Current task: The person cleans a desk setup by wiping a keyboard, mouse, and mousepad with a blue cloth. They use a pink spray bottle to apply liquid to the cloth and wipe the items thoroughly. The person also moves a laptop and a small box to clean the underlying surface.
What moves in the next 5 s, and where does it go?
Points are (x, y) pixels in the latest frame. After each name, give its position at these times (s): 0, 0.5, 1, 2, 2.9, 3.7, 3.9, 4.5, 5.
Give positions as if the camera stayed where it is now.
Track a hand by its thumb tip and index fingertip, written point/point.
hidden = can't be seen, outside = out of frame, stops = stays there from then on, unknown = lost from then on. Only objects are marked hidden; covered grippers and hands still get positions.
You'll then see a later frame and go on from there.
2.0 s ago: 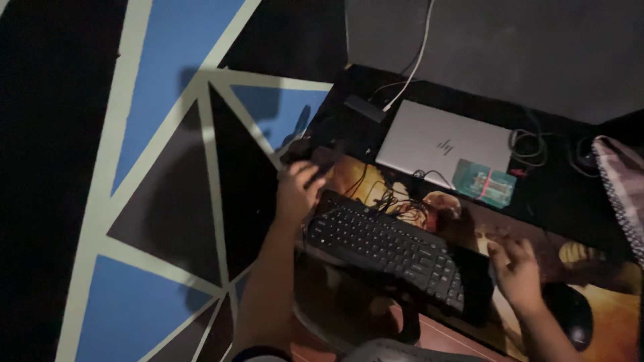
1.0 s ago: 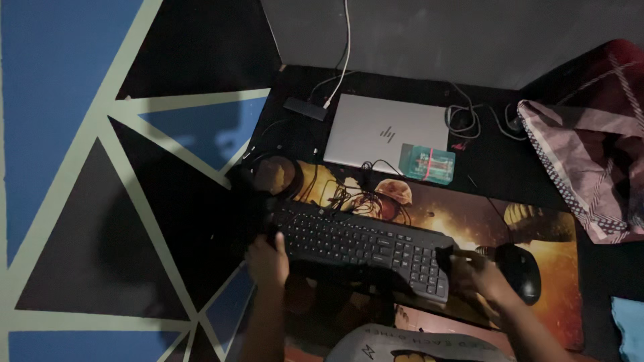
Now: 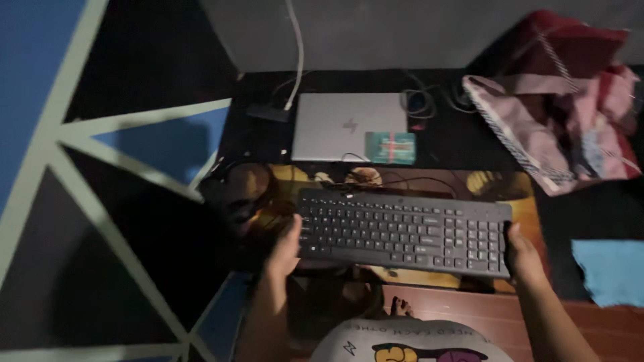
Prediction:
black keyboard: (404, 233) (408, 225) (435, 212) (462, 224) (464, 200) (504, 203) (503, 214) (447, 173) (435, 190)
blue cloth: (612, 271) outside (627, 252) (479, 170) (524, 202) (583, 155) (527, 164) (552, 266) (586, 277)
left hand: (300, 219)/(305, 219) (298, 216)/(323, 213) (330, 211)/(354, 206) (361, 216)/(377, 211) (351, 205)/(374, 202) (382, 207)/(402, 200) (385, 209)/(402, 207) (330, 188)/(353, 182) (311, 195)/(334, 188)
right hand: (511, 225)/(485, 228) (600, 261)/(640, 256) (616, 253)/(616, 246) (445, 193)/(422, 195) (476, 236)/(468, 215) (467, 204)/(461, 188) (420, 213)/(413, 192) (519, 245)/(533, 238) (507, 221)/(526, 216)

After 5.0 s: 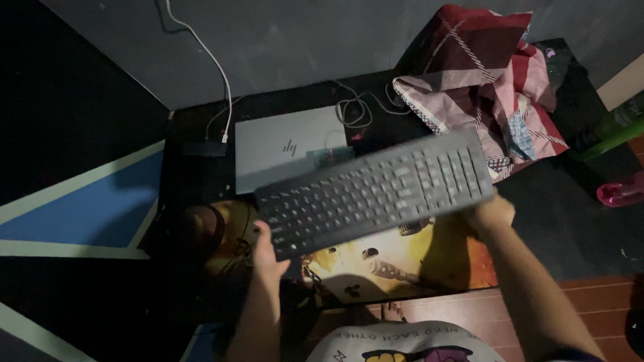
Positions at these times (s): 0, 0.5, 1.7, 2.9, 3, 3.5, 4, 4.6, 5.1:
black keyboard: (374, 194) (394, 238) (396, 223) (428, 232) stops
blue cloth: (508, 260) (541, 260) (484, 244) (376, 207) (371, 197) (380, 202) (401, 202) (394, 207) (388, 212)
pink spray bottle: (622, 190) (622, 190) (622, 190) (622, 190) outside outside (484, 280) (470, 276) (464, 279)
left hand: (257, 221)/(281, 208) (294, 243)/(319, 240) (307, 229)/(304, 223) (366, 203)/(367, 193) (370, 198)/(361, 190) (350, 206)/(355, 184) (380, 207)/(390, 197) (381, 211)/(377, 205) (374, 209)/(371, 183)
right hand: (456, 206)/(473, 197) (530, 245)/(550, 233) (498, 233)/(496, 237) (638, 191)/outside (627, 183)/(641, 169) (569, 188)/(571, 180) (462, 270)/(442, 250) (458, 261)/(439, 231) (436, 266)/(426, 235)

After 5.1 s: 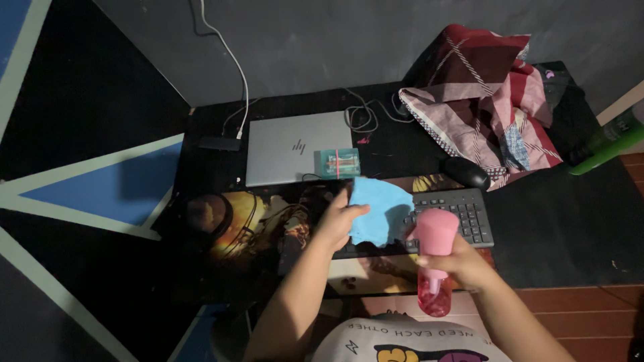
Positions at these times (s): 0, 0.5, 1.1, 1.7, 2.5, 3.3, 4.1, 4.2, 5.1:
blue cloth: (380, 210) (382, 210) (380, 208) (378, 210) (382, 213) (381, 213) (367, 212) (350, 206) (396, 231)
pink spray bottle: (436, 259) (426, 260) (422, 260) (424, 258) (419, 270) (430, 263) (510, 220) (563, 212) (563, 223)
left hand: (367, 207)/(366, 183) (362, 194)/(372, 186) (360, 191)/(372, 182) (359, 193)/(372, 180) (361, 195)/(374, 181) (358, 196)/(371, 182) (341, 192)/(349, 190) (324, 189)/(334, 189) (378, 216)/(369, 210)
right hand: (421, 261)/(415, 233) (415, 264)/(407, 237) (409, 265)/(404, 239) (414, 255)/(410, 237) (401, 274)/(402, 256) (416, 260)/(415, 245) (501, 219)/(512, 202) (551, 214)/(568, 199) (418, 231)/(400, 227)

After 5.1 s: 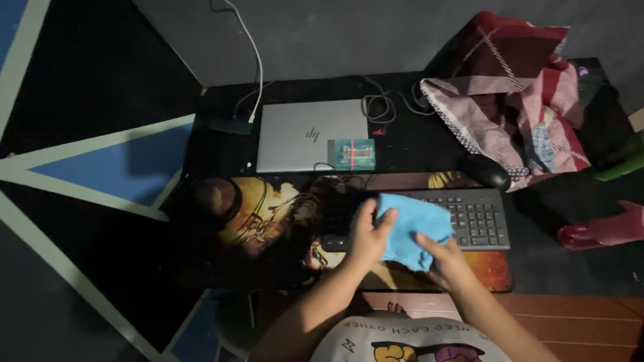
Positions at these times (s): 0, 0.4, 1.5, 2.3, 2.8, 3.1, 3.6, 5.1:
blue cloth: (413, 230) (481, 203) (400, 195) (391, 191) (427, 188) (394, 189) (416, 186) (442, 222)
left hand: (395, 214)/(385, 206) (322, 221)/(317, 217) (329, 231)/(326, 218) (329, 233)/(326, 219) (329, 231)/(327, 218) (326, 220)/(326, 216) (318, 215)/(328, 215) (304, 212)/(324, 215)
right hand: (436, 232)/(416, 226) (472, 208)/(478, 195) (396, 214)/(395, 202) (390, 202)/(387, 195) (429, 204)/(419, 189) (395, 205)/(388, 193) (406, 205)/(403, 190) (437, 245)/(436, 223)

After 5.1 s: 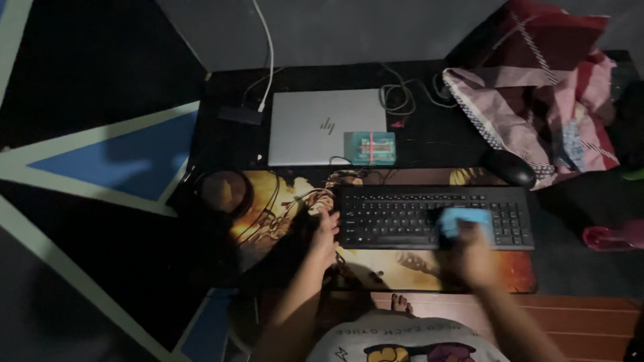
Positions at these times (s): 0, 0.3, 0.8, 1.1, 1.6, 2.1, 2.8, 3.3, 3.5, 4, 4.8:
blue cloth: (466, 223) (527, 224) (429, 225) (539, 222) (399, 214) (481, 198) (501, 212) (514, 204) (479, 204) (395, 203) (495, 206)
right hand: (459, 246)/(459, 224) (513, 233)/(514, 222) (417, 254)/(422, 226) (526, 238)/(528, 227) (402, 229)/(392, 216) (468, 207)/(465, 194) (490, 224)/(484, 211) (516, 218)/(513, 207) (471, 218)/(467, 206) (383, 220)/(380, 213) (493, 221)/(488, 207)

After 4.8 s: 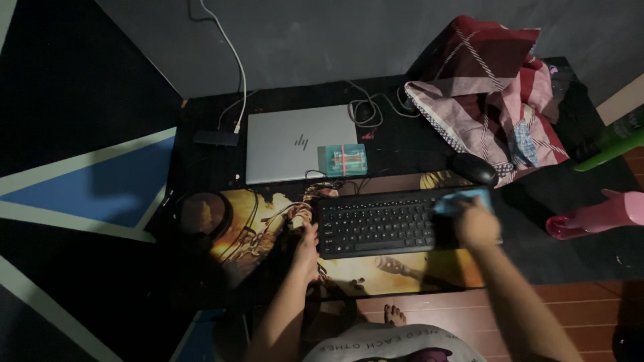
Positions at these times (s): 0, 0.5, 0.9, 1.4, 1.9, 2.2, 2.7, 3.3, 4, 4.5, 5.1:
blue cloth: (463, 201) (397, 211) (379, 196) (493, 193) (456, 223) (472, 221) (476, 223) (450, 240) (359, 247) (502, 243) (493, 190)
right hand: (463, 215)/(457, 203) (387, 222)/(381, 211) (375, 217)/(365, 204) (490, 209)/(484, 196) (446, 240)/(438, 219) (464, 233)/(458, 217) (465, 227)/(459, 215) (437, 251)/(432, 233) (349, 270)/(337, 249) (494, 256)/(487, 237) (487, 200)/(483, 182)

